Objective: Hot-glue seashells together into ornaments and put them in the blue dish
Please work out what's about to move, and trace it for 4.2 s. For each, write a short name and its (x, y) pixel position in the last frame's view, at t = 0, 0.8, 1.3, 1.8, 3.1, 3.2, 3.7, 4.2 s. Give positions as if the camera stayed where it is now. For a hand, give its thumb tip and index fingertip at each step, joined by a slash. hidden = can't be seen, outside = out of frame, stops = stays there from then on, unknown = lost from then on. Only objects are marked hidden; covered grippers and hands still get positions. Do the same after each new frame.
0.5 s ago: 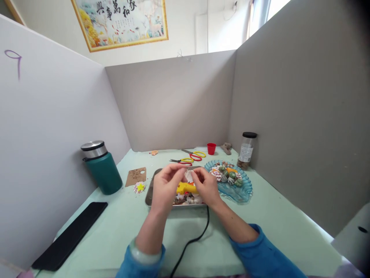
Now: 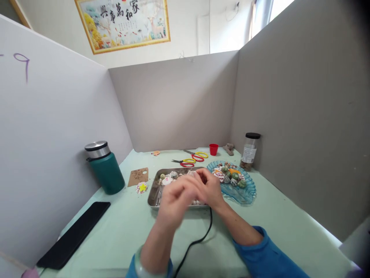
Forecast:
white seashell ornament: (193, 175) (192, 177) (191, 177) (191, 177) (188, 178) stops
left hand: (194, 193)/(199, 207) (182, 169)/(185, 173) (183, 173)/(185, 174) (181, 171)/(182, 180) (187, 175)/(187, 178) stops
right hand: (195, 174)/(195, 177) (196, 174)/(195, 177) (195, 174)/(194, 177) (195, 174)/(194, 177) (191, 177)/(190, 179) (191, 177)/(191, 180) (190, 178)/(191, 182) (191, 179)/(192, 185)

